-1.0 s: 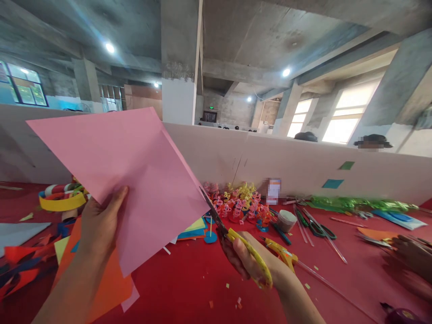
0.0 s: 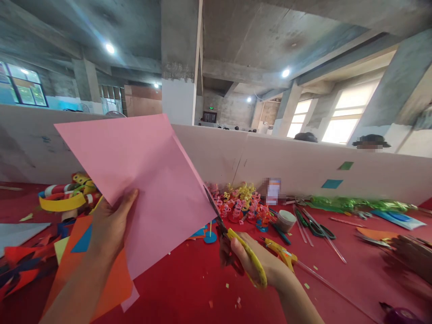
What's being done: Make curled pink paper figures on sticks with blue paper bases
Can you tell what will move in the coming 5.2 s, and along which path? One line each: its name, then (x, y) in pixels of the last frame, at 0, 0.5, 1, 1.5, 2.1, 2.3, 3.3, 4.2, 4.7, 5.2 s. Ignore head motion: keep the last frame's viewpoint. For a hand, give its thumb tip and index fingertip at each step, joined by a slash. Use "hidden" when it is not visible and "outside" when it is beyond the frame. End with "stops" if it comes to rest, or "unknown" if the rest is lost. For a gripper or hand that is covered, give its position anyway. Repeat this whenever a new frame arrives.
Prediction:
pink paper sheet: (143, 182) (148, 188) (147, 187) (145, 187) (149, 188) (160, 193) (159, 194) (166, 200) (168, 208) (167, 209)
left hand: (140, 189)/(133, 181) (141, 190)/(138, 184) (143, 190)/(138, 184) (141, 190)/(136, 184) (143, 190)/(138, 184) (150, 193)/(145, 188) (149, 193)/(142, 185) (158, 201)/(155, 190) (160, 204)/(155, 201) (157, 204)/(153, 196)
right hand: (229, 238)/(230, 264) (229, 240)/(228, 265) (229, 237)/(229, 252) (224, 237)/(232, 249) (226, 235)/(228, 255) (227, 233)/(226, 260) unknown

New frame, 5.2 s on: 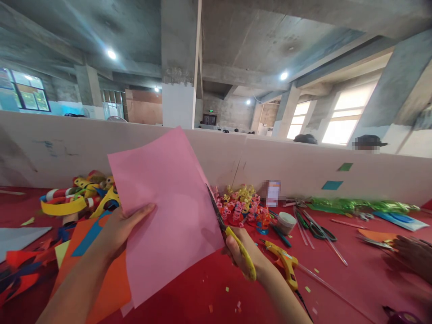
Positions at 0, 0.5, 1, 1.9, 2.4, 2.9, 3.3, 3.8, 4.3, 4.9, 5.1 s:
pink paper sheet: (167, 212) (169, 216) (166, 211) (175, 218) (175, 215) (175, 216) (178, 217) (180, 216) stops
left hand: (157, 207)/(153, 199) (158, 206)/(155, 196) (159, 204)/(155, 194) (163, 209)/(163, 203) (162, 207)/(163, 203) (164, 209)/(164, 203) (165, 212)/(166, 208) (168, 215)/(170, 205) (169, 217)/(172, 207) (167, 218)/(171, 209) (165, 213)/(170, 207)
right hand: (225, 237)/(227, 249) (225, 233)/(227, 248) (223, 231)/(225, 249) (229, 228)/(229, 245) (227, 225)/(232, 243) stops

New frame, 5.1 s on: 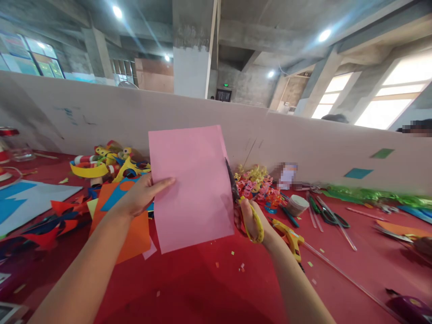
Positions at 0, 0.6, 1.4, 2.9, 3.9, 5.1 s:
pink paper sheet: (192, 187) (191, 189) (196, 195) (196, 200) (198, 208) (196, 209)
left hand: (176, 180)/(180, 177) (177, 185)/(182, 177) (180, 189)/(185, 182) (178, 190)/(184, 183) (179, 194)/(187, 185) (181, 198)/(189, 191)

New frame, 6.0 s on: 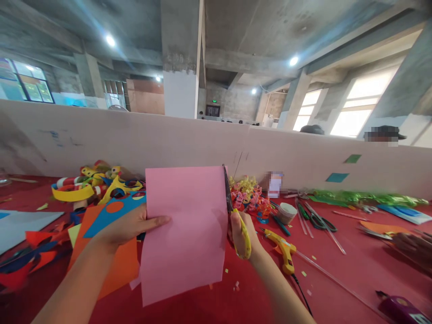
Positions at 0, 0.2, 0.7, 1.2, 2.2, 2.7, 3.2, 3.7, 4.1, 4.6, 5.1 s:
pink paper sheet: (185, 230) (182, 230) (128, 245) (123, 231) stops
yellow-handled scissors: (233, 214) (232, 216) (191, 254) (233, 264) (252, 255) stops
narrow pink paper strip: hidden hidden (172, 252) (172, 252) (172, 252) (172, 252) (176, 246) (188, 248) (197, 251) (203, 253) (209, 260)
left hand: (169, 219)/(179, 209) (165, 220)/(170, 225) (125, 208)/(127, 209) (106, 210)/(104, 205) (128, 191)/(132, 191) (144, 196)/(147, 194) (169, 235)/(180, 231) (176, 242)/(177, 243) (182, 248)/(182, 248) (188, 244)/(183, 250) (179, 238)/(178, 243)
right hand: (232, 211)/(231, 231) (230, 215)/(229, 235) (186, 252)/(200, 275) (231, 274)/(247, 274) outside outside (213, 229)/(210, 230) (238, 225)/(234, 224) (217, 225)/(217, 228) (202, 254)/(203, 262) (215, 267)/(216, 272)

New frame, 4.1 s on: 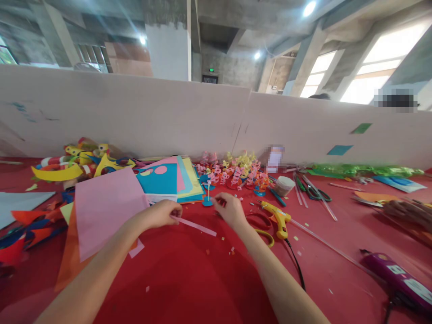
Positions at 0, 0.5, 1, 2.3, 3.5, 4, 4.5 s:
narrow pink paper strip: (191, 224) (197, 225) (203, 231) (239, 206) (226, 245) stops
stick with round blue paper base: (209, 195) (209, 195) (209, 195) (204, 199) (184, 198) (189, 204) (192, 208)
yellow hot glue gun: (278, 216) (278, 216) (278, 216) (278, 216) hidden (282, 195) (221, 191)
left hand: (177, 222)/(177, 222) (181, 218)/(177, 224) (172, 213)/(172, 217) (205, 196)/(205, 198) (186, 198)/(188, 196) (189, 201)/(191, 196) (192, 203)/(194, 199)
right hand: (212, 200)/(212, 203) (197, 226)/(198, 233) (210, 237)/(211, 241) (224, 200)/(223, 202) unknown

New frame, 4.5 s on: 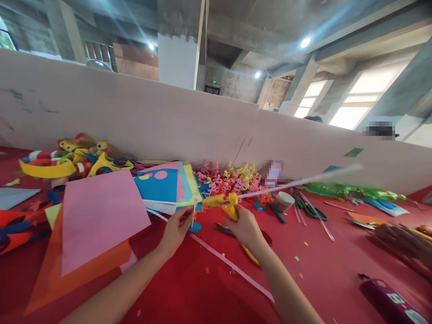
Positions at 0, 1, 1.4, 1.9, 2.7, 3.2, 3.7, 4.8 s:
yellow hot glue gun: (224, 202) (218, 217) (217, 216) (218, 217) (217, 217) (218, 217) (218, 217) (222, 213)
right hand: (226, 216)/(229, 213) (213, 224)/(214, 224) (212, 223)/(214, 225) (212, 223)/(214, 225) (213, 225)/(213, 224) (213, 224)/(214, 222) (214, 224)/(215, 224) (217, 222)/(213, 218)

